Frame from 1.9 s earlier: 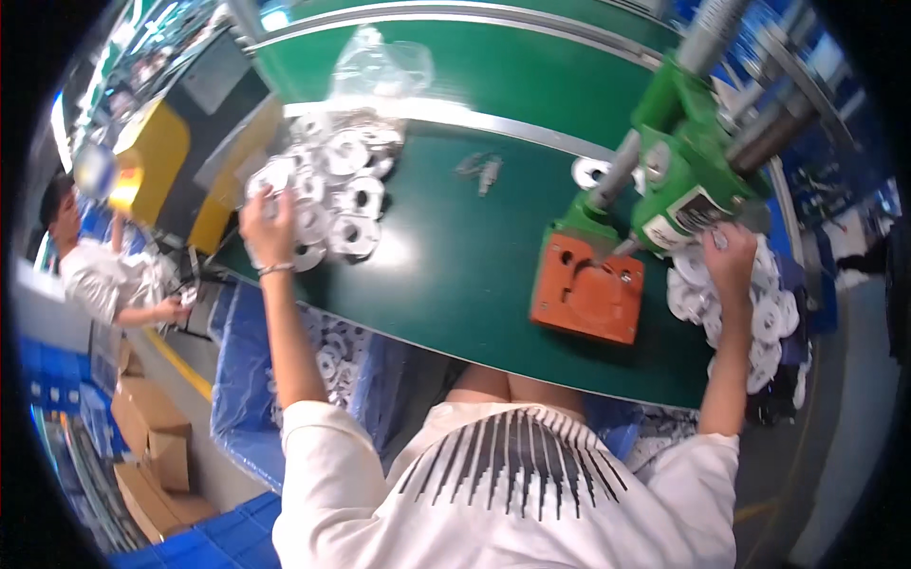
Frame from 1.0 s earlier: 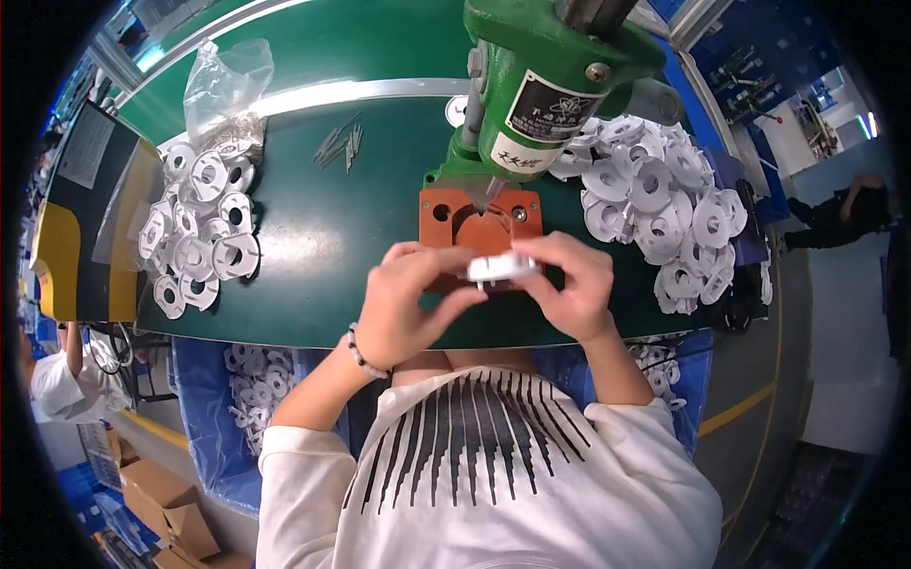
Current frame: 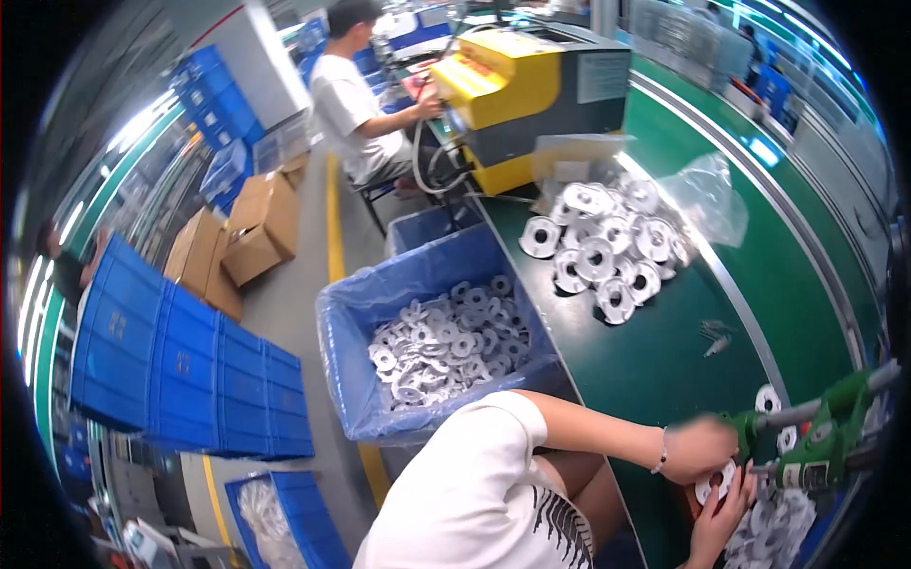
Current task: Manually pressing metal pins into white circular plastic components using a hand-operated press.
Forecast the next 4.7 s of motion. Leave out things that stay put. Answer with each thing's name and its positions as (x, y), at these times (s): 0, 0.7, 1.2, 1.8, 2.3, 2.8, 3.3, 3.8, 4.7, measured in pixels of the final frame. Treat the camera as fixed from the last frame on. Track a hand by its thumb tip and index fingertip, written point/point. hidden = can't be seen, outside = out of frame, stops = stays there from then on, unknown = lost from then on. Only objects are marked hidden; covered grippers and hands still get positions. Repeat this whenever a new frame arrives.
left hand: (703, 480)/(711, 468) (705, 472)/(725, 464) (716, 471)/(722, 461) (718, 473)/(714, 464) (709, 477)/(734, 458) (713, 455)/(742, 426) (687, 336)/(688, 326) (687, 323)/(685, 317) (489, 161)/(494, 159)
right hand: (721, 488)/(738, 470) (723, 497)/(738, 470) (722, 490)/(735, 472) (726, 481)/(749, 464) (717, 479)/(734, 468) (707, 503)/(728, 494) (700, 511)/(728, 500) (706, 512)/(732, 499) (700, 507)/(717, 495)

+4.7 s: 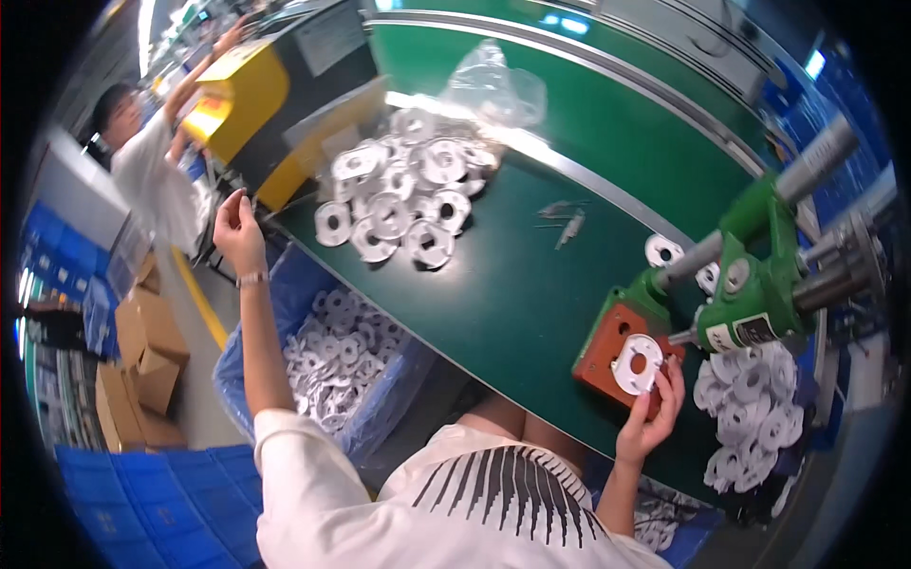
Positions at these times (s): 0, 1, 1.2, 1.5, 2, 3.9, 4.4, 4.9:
thin metal pin: (242, 193) (523, 276) (545, 287) (582, 306) (653, 345) (653, 334) hidden hidden
metal press lever with red knob: hidden hidden hidden hidden hidden hidden (845, 178) outside
left hand: (244, 189)/(249, 183) (516, 274)/(519, 269) (542, 271)/(560, 258) (625, 300)/(628, 296) (656, 347)/(660, 338) (645, 339)/(653, 327) (634, 347)/(650, 314) (635, 350)/(652, 324)
right hand: (645, 392)/(656, 372) (640, 398)/(630, 379) (625, 399)/(608, 386) (641, 414)/(628, 397) (652, 395)/(651, 377) (728, 379)/(739, 356) (832, 202)/(824, 177) (681, 428)/(684, 451)

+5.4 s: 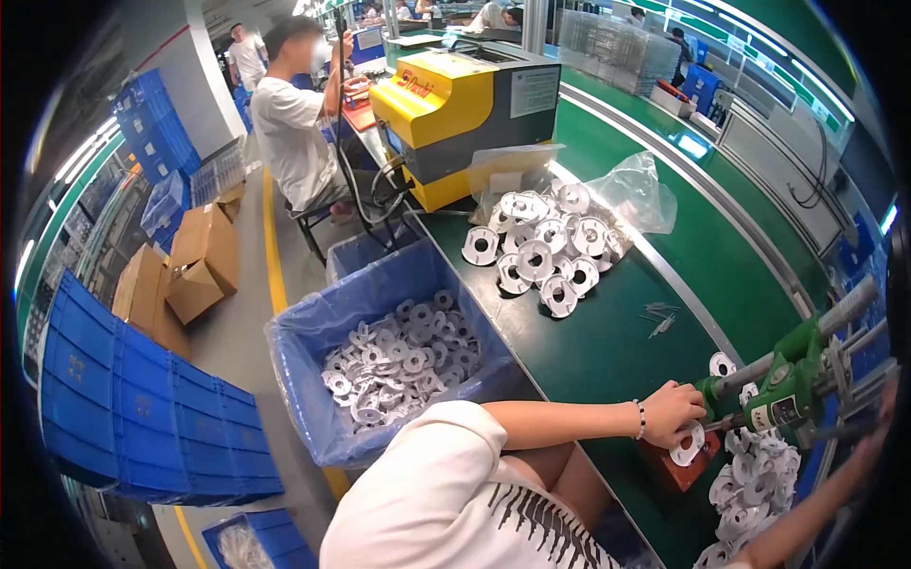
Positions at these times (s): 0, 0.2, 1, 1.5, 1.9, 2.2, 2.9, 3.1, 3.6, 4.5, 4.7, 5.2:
white circular plastic component: (686, 442) (686, 444) (560, 184) hidden hidden hidden hidden hidden hidden hidden hidden hidden
metal press lever with red knob: (863, 424) (879, 329) hidden hidden hidden hidden hidden hidden hidden hidden hidden hidden
left hand: (682, 435)/(700, 419) (684, 446)/(697, 424) (566, 186)/(559, 170) (614, 215)/(622, 191) (650, 305)/(675, 287) (608, 420)/(631, 410) (606, 428)/(619, 420) (614, 434)/(628, 423) (619, 432)/(630, 424) (667, 445)/(687, 439) (661, 461)/(681, 461) (659, 464)/(679, 458)
right hand: (827, 403)/(832, 398) (803, 404)/(805, 401) (640, 508)/(634, 502) outside/(435, 554) outside (670, 525)/(677, 519) (723, 406)/(722, 390) (726, 415)/(727, 399) (737, 426)/(745, 413) (678, 465)/(692, 453) (690, 469)/(702, 457) (674, 468)/(689, 449)

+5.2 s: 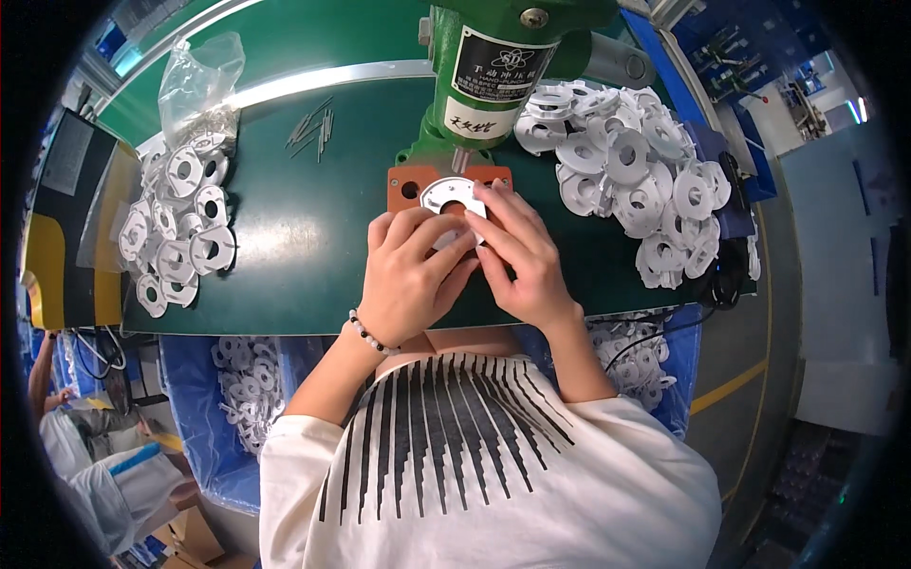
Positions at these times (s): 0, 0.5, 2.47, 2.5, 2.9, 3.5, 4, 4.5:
thin metal pin: hidden hidden hidden hidden hidden (325, 120) (322, 128) (377, 127)
left hand: (459, 261)/(470, 236) (468, 265)/(455, 257) (260, 154)/(246, 138) (297, 160)/(291, 144) (323, 148)/(315, 143) (326, 141)/(322, 131) (325, 141)/(314, 136) (381, 135)/(372, 127)
right hand: (483, 247)/(471, 215) (495, 249)/(473, 211) (460, 278)/(431, 208) (460, 278)/(431, 209) (463, 270)/(441, 201) (469, 266)/(445, 197) (458, 259)/(434, 195) (464, 266)/(437, 199)

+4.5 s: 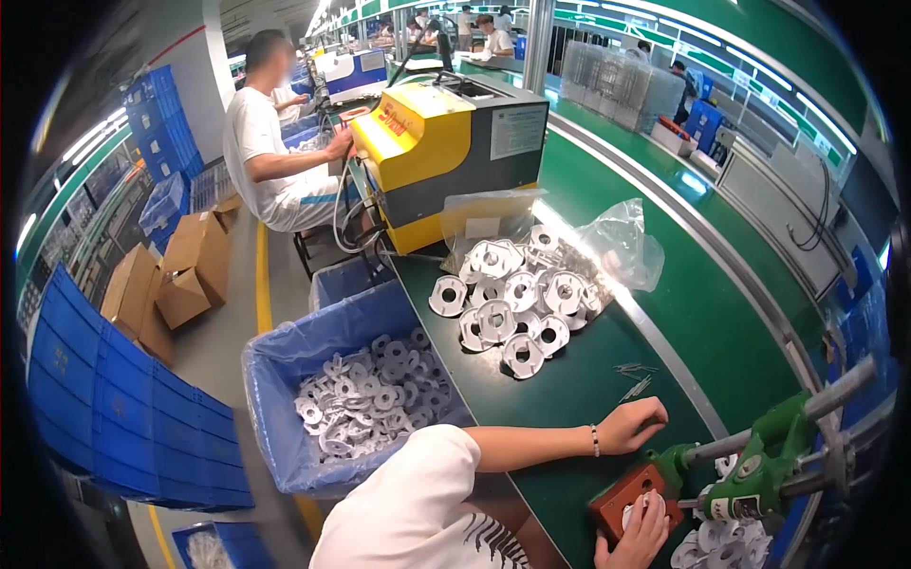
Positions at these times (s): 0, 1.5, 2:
left hand: (657, 427)/(661, 420) (651, 477)/(655, 471) (655, 454)/(659, 448)

